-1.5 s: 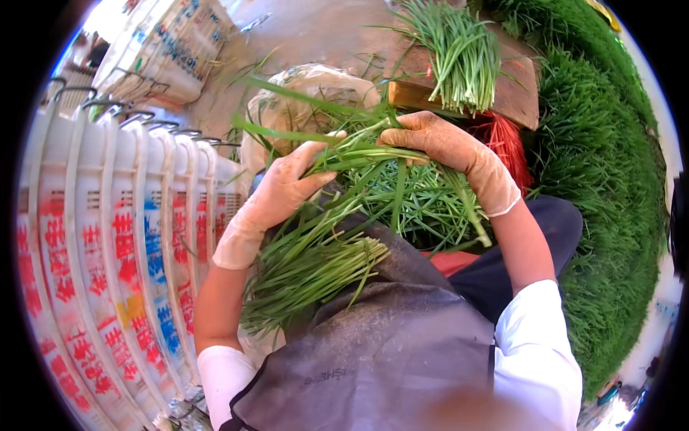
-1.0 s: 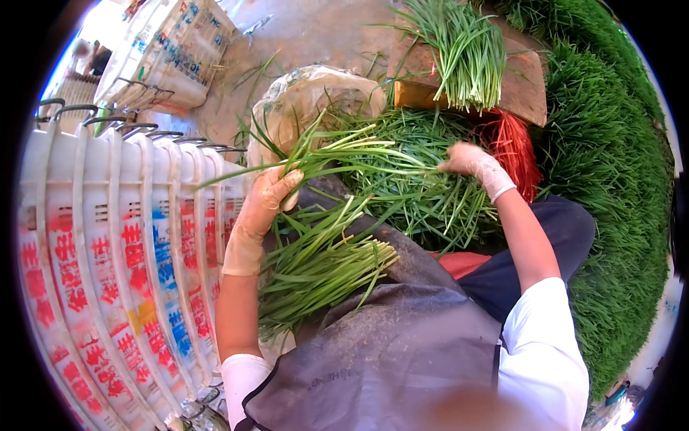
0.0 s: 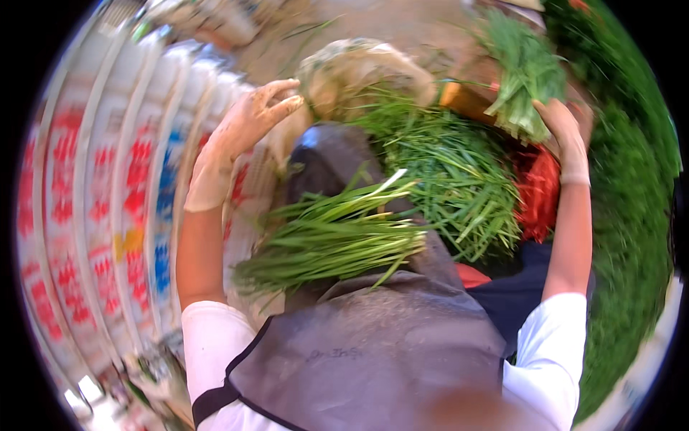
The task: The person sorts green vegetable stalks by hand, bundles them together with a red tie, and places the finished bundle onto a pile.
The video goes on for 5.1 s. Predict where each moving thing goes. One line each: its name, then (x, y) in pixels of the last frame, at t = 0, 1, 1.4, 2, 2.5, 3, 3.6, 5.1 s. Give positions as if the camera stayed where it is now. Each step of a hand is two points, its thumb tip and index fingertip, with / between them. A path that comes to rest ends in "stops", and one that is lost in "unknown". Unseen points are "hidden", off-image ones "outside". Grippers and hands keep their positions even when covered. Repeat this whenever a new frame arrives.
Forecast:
thick bunch of green stalks: (336, 239) (310, 256) (311, 233) (320, 245) (314, 252) (327, 241) (316, 246) (314, 233)
left hand: (294, 103)/(292, 83) (260, 293)/(263, 277) (264, 279)/(268, 265) (279, 285)/(269, 257) (286, 288)/(277, 249) (281, 288)/(277, 270) (274, 289)/(277, 275) (270, 283)/(281, 278)
right hand: (532, 98)/(543, 109) (435, 173)/(435, 144) (414, 173)/(421, 164) (370, 240)/(363, 212) (366, 218)/(357, 206) (422, 147)/(419, 160) (340, 184)/(354, 171) (411, 146)/(416, 133)

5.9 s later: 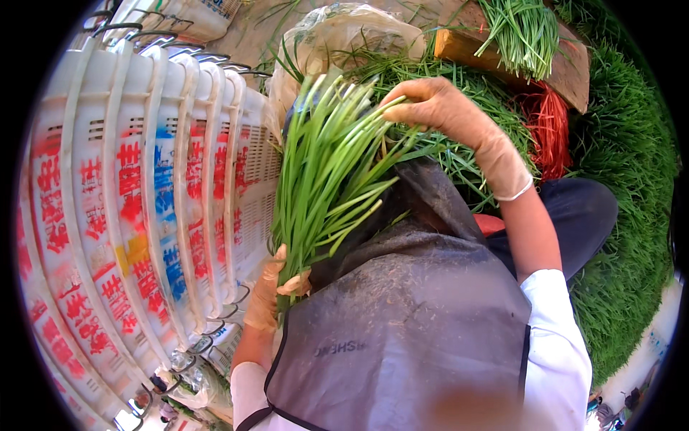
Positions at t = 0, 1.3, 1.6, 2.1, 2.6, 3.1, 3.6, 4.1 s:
left hand: (282, 247)/(304, 260) (272, 238)/(302, 247) (266, 236)/(299, 236) (273, 247)/(304, 241) (297, 257)/(314, 247) (294, 253)/(304, 247) (288, 243)/(303, 252) (286, 244)/(302, 255)
right hand: (387, 120)/(384, 116) (380, 142)/(391, 131) (416, 108)/(414, 95) (414, 126)/(410, 120) (419, 136)/(412, 134) (353, 85)/(357, 84) (378, 122)/(378, 119) (402, 158)/(401, 140)

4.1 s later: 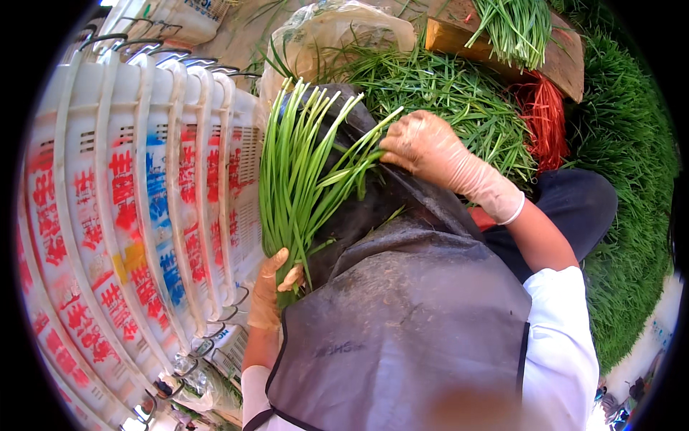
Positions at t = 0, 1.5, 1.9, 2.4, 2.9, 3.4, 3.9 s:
thick bunch of green stalks: (301, 178) outside outside (590, 26) outside (378, 71) (327, 87)
left hand: (281, 246)/(297, 255) (440, 16)/(454, 18) outside (601, 47)/(598, 40) outside (357, 35)/(382, 18) (298, 50)/(304, 26)
right hand: (394, 154)/(392, 135) outside (464, 42)/(499, 6) (568, 49)/(591, 45) (538, 37)/(537, 19) (454, 60)/(434, 68) (465, 43)/(439, 47)

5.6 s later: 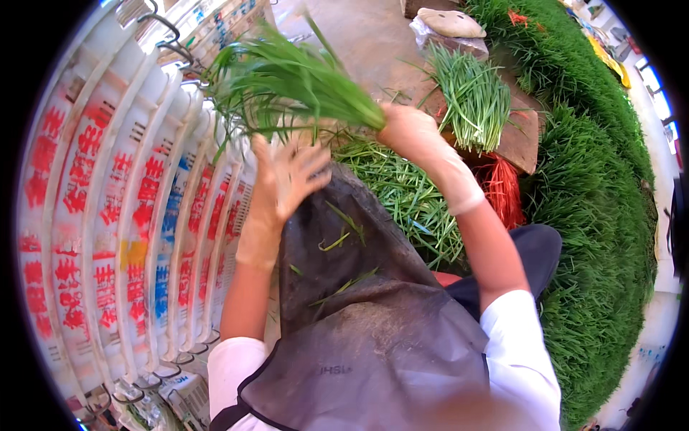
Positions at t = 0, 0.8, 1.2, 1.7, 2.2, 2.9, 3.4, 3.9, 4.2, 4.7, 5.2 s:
thick bunch of green stalks: (318, 88) (322, 149) (300, 126) (280, 127) (296, 127) (320, 146) (387, 130) (519, 72) (464, 93) hidden hidden
thin bunch of long green stalks: hidden hidden hidden hidden hidden hidden hidden hidden hidden (298, 174) (330, 127)
left hand: (261, 142)/(306, 137) (279, 101)/(296, 73) (285, 92)/(291, 72) (242, 94)/(250, 75) (267, 87)/(274, 68) (294, 115)/(300, 88) (398, 98)/(402, 100) (306, 131)/(309, 131) (315, 203)/(308, 201) (307, 183)/(309, 182) (297, 157)/(298, 148)
right hand: (386, 131)/(382, 117) (410, 201)/(403, 199) (396, 179)/(399, 143) (439, 180)/(444, 171) (393, 163)/(394, 150) (416, 133)/(414, 124) (420, 190)/(422, 184) (509, 109)/(514, 111) (490, 108)/(500, 94) (349, 163)/(354, 153) (348, 132)/(351, 137)

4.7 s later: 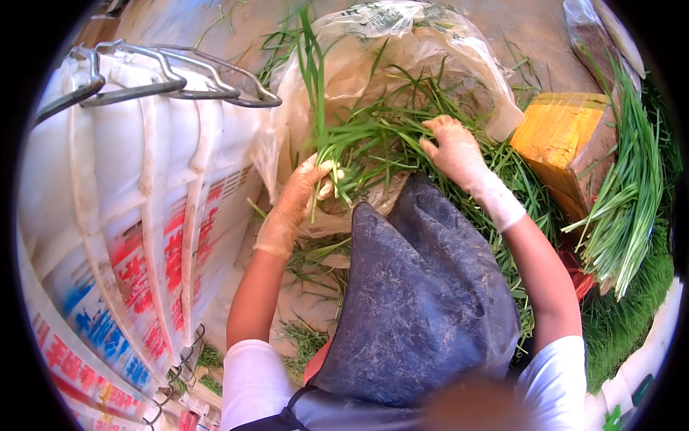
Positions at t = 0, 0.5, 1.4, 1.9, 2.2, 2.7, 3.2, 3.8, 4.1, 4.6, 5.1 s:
thin bunch of long green stalks: (321, 140) (407, 80) (415, 131) (416, 224) outside outside outside outside outside outside outside
left hand: (333, 164)/(338, 157) (325, 175)/(331, 126) (336, 260)/(328, 252) (258, 408)/(264, 384) outside outside outside outside outside outside outside
right hand: (416, 151)/(429, 131) (443, 114)/(440, 115) (460, 164)/(448, 161) (571, 283)/(564, 248) outside outside/(529, 369) (530, 334)/(541, 303) outside unknown

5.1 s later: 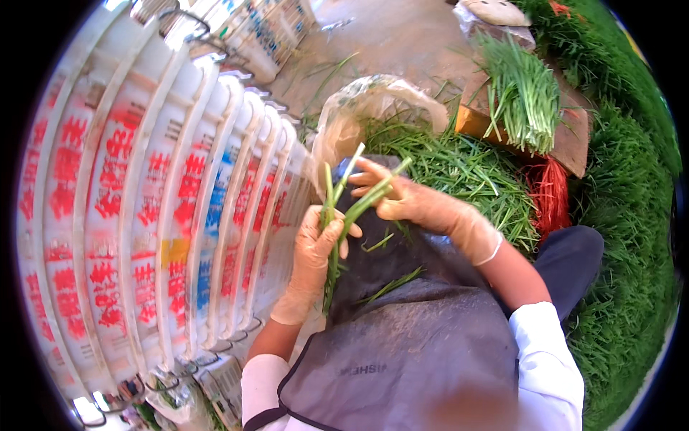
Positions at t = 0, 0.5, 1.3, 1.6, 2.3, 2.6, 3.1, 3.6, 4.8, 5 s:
thin bunch of long green stalks: (337, 226) (403, 133) (436, 141) (415, 159) (488, 70) (475, 72) (469, 77) (446, 78) (445, 131) (419, 130)
left hand: (339, 221)/(340, 222) (243, 152)/(246, 136) (449, 151)/(449, 161) (437, 167)/(436, 181) (509, 56)/(539, 76) (467, 31)/(473, 22) (470, 42)/(474, 38) (450, 50)/(460, 49) (504, 164)/(485, 79) (509, 166)/(478, 80)
right hand: (373, 217)/(359, 161) (450, 69)/(427, 73) (554, 67)/(555, 81) (506, 137)/(510, 77) (522, 105)/(530, 103) (605, 167)/(582, 134) (581, 138)/(567, 118) (523, 154)/(533, 154) (521, 193)/(531, 170) (512, 201)/(520, 179)

